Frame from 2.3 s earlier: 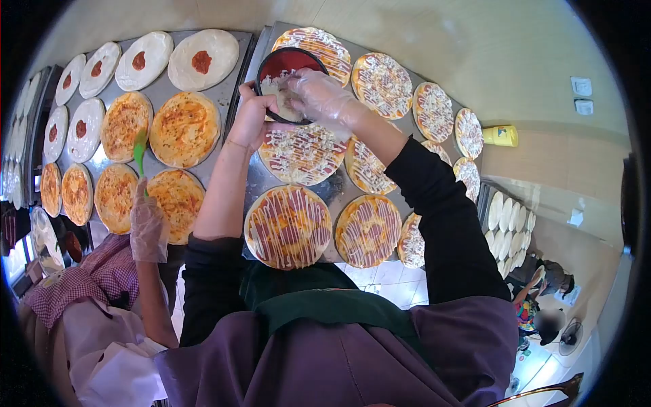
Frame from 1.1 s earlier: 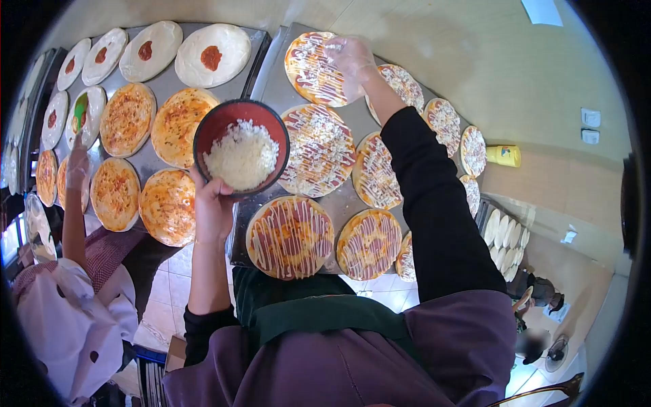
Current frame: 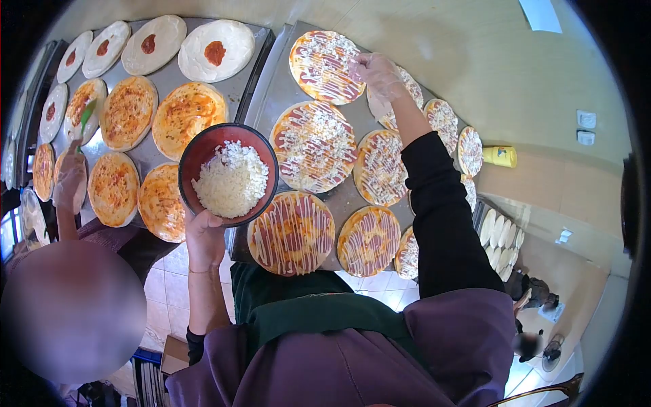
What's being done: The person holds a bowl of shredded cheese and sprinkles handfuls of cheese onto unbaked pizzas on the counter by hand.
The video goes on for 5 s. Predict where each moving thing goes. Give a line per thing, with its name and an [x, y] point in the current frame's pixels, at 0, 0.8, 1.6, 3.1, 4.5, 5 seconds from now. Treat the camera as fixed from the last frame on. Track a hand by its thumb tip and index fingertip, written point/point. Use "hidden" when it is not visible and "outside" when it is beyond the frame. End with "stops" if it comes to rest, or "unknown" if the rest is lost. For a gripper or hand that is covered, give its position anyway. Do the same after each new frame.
red and black bowl of shredded cheese: [228, 174] [233, 179] [287, 101] [242, 128] [217, 169] [221, 168]
left hand: [214, 218]/[201, 179] [220, 221]/[206, 182] [272, 129]/[252, 104] [230, 167]/[208, 131] [208, 213]/[197, 176] [212, 213]/[201, 175]
right hand: [351, 66]/[350, 65] [335, 80]/[326, 74] [332, 81]/[325, 72] [345, 61]/[345, 57] [366, 69]/[364, 64] [369, 81]/[366, 77]

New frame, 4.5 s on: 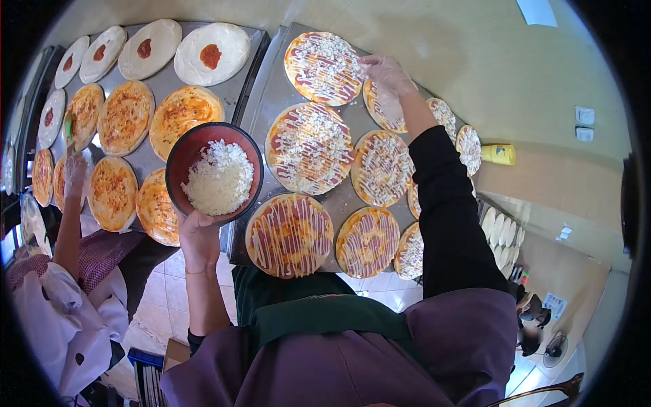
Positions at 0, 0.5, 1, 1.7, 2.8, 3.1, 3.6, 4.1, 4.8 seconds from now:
red and black bowl of shredded cheese: [214, 173] [217, 172] [218, 170] [256, 130] [298, 122] [289, 97] [269, 128] [243, 196] [244, 255]
left hand: [205, 217]/[193, 180] [209, 217]/[198, 179] [207, 214]/[200, 178] [241, 169]/[225, 134] [286, 150]/[266, 123] [280, 121]/[260, 105] [257, 163]/[240, 132] [231, 235]/[208, 195] [237, 291]/[212, 257]
right hand: [362, 69]/[360, 64] [365, 82]/[362, 78] [351, 80]/[347, 73] [345, 58]/[339, 53] [301, 135]/[294, 125] [328, 77]/[322, 69] [319, 51]/[322, 49] [366, 83]/[356, 76] [335, 246]/[329, 238]

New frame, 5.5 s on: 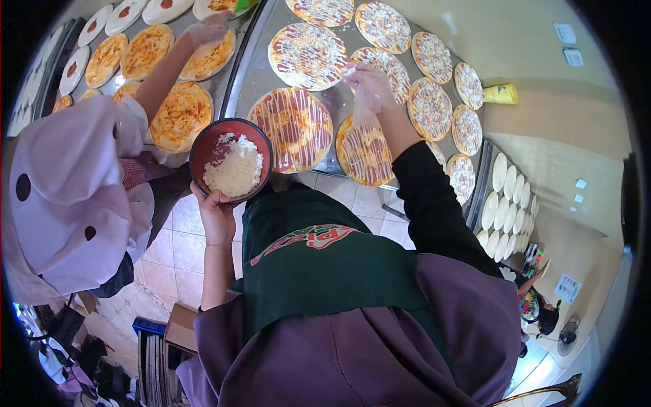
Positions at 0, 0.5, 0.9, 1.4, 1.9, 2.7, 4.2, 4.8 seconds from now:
red and black bowl of shredded cheese: [232, 160] [222, 159] [229, 153] [284, 144] [296, 163] [306, 152] [260, 205] [259, 200]
left hand: [224, 197]/[203, 169] [215, 196]/[195, 169] [220, 187]/[202, 160] [259, 168]/[248, 132] [272, 184]/[268, 151] [290, 177]/[274, 144] [250, 225]/[238, 205] [250, 221]/[237, 201]
right hand: [351, 74]/[348, 66] [333, 66]/[332, 61] [323, 63]/[320, 56] [265, 153]/[263, 130] [297, 174]/[292, 163] [299, 160]/[293, 147] [270, 121]/[260, 122] [288, 162]/[274, 162]

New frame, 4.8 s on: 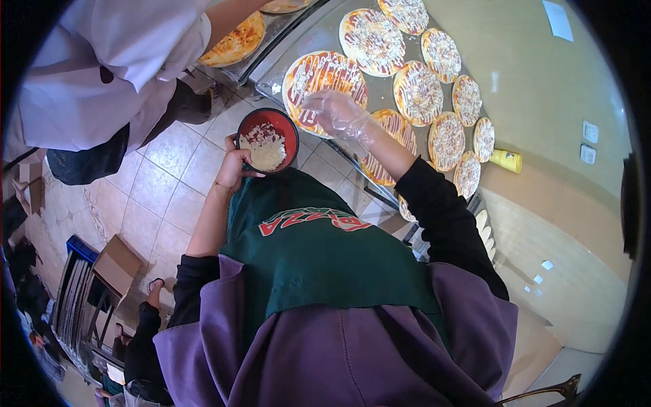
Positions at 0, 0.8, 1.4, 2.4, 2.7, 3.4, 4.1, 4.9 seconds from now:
red and black bowl of shredded cheese: [267, 141] [278, 147] [291, 154] [250, 139] [261, 118] [325, 95] [319, 50] [274, 39]
left hand: [251, 157]/[243, 134] [262, 161]/[256, 141] [274, 168]/[268, 147] [234, 164]/[223, 139] [240, 143]/[227, 113] [292, 101]/[301, 69] [289, 56]/[292, 30] [239, 52]/[245, 26]
right hand: [319, 116]/[306, 109] [327, 118]/[320, 114] [347, 121]/[334, 114] [336, 64]/[324, 57] [330, 62]/[326, 57] [314, 111]/[313, 97] [349, 75]/[346, 64] [356, 81]/[358, 80]

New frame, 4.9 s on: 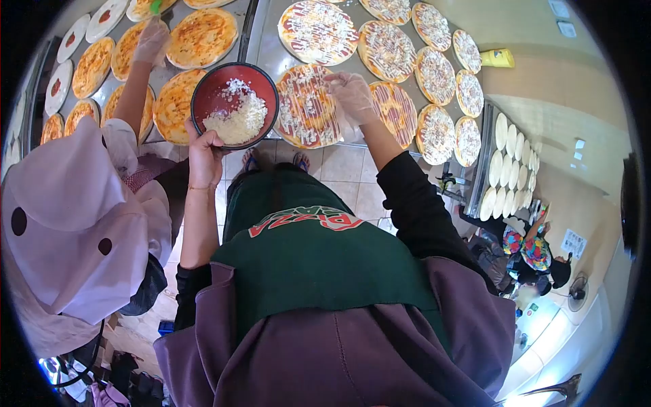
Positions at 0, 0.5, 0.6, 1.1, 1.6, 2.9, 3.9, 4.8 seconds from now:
red and black bowl of shredded cheese: [235, 106] [230, 116] [230, 116] [238, 113] [242, 111] [243, 112] [308, 99] [278, 70]
left hand: [217, 139]/[203, 111] [211, 149]/[196, 118] [212, 149]/[197, 117] [217, 146]/[207, 115] [221, 142]/[209, 111] [222, 143]/[210, 113] [290, 117]/[281, 85] [258, 94]/[245, 68]
right hand: [326, 86]/[326, 81] [308, 108]/[307, 103] [310, 115]/[308, 108] [321, 121]/[320, 115] [330, 96]/[329, 91] [350, 96]/[345, 93] [307, 115]/[311, 95] [349, 113]/[348, 104]

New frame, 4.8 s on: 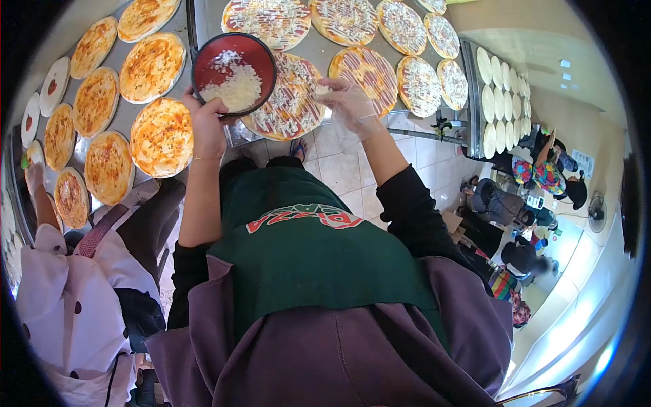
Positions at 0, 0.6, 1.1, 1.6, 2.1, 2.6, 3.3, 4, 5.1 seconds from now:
red and black bowl of shredded cheese: [234, 74] [205, 86] [198, 88] [188, 92] [179, 97] [178, 101] [178, 100] [265, 75] [348, 91]
left hand: [222, 106]/[201, 84] [194, 121]/[177, 99] [186, 127]/[185, 104] [177, 129]/[181, 109] [170, 137]/[174, 115] [169, 139]/[171, 116] [168, 138]/[160, 112] [242, 103]/[231, 72] [329, 100]/[319, 75]
right hand: [323, 93]/[320, 83] [315, 74]/[317, 72] [319, 108]/[319, 104] [315, 97]/[314, 91] [296, 77]/[297, 72] [297, 80]/[296, 75] [282, 67]/[278, 62] [289, 69]/[279, 57] [333, 106]/[330, 96]

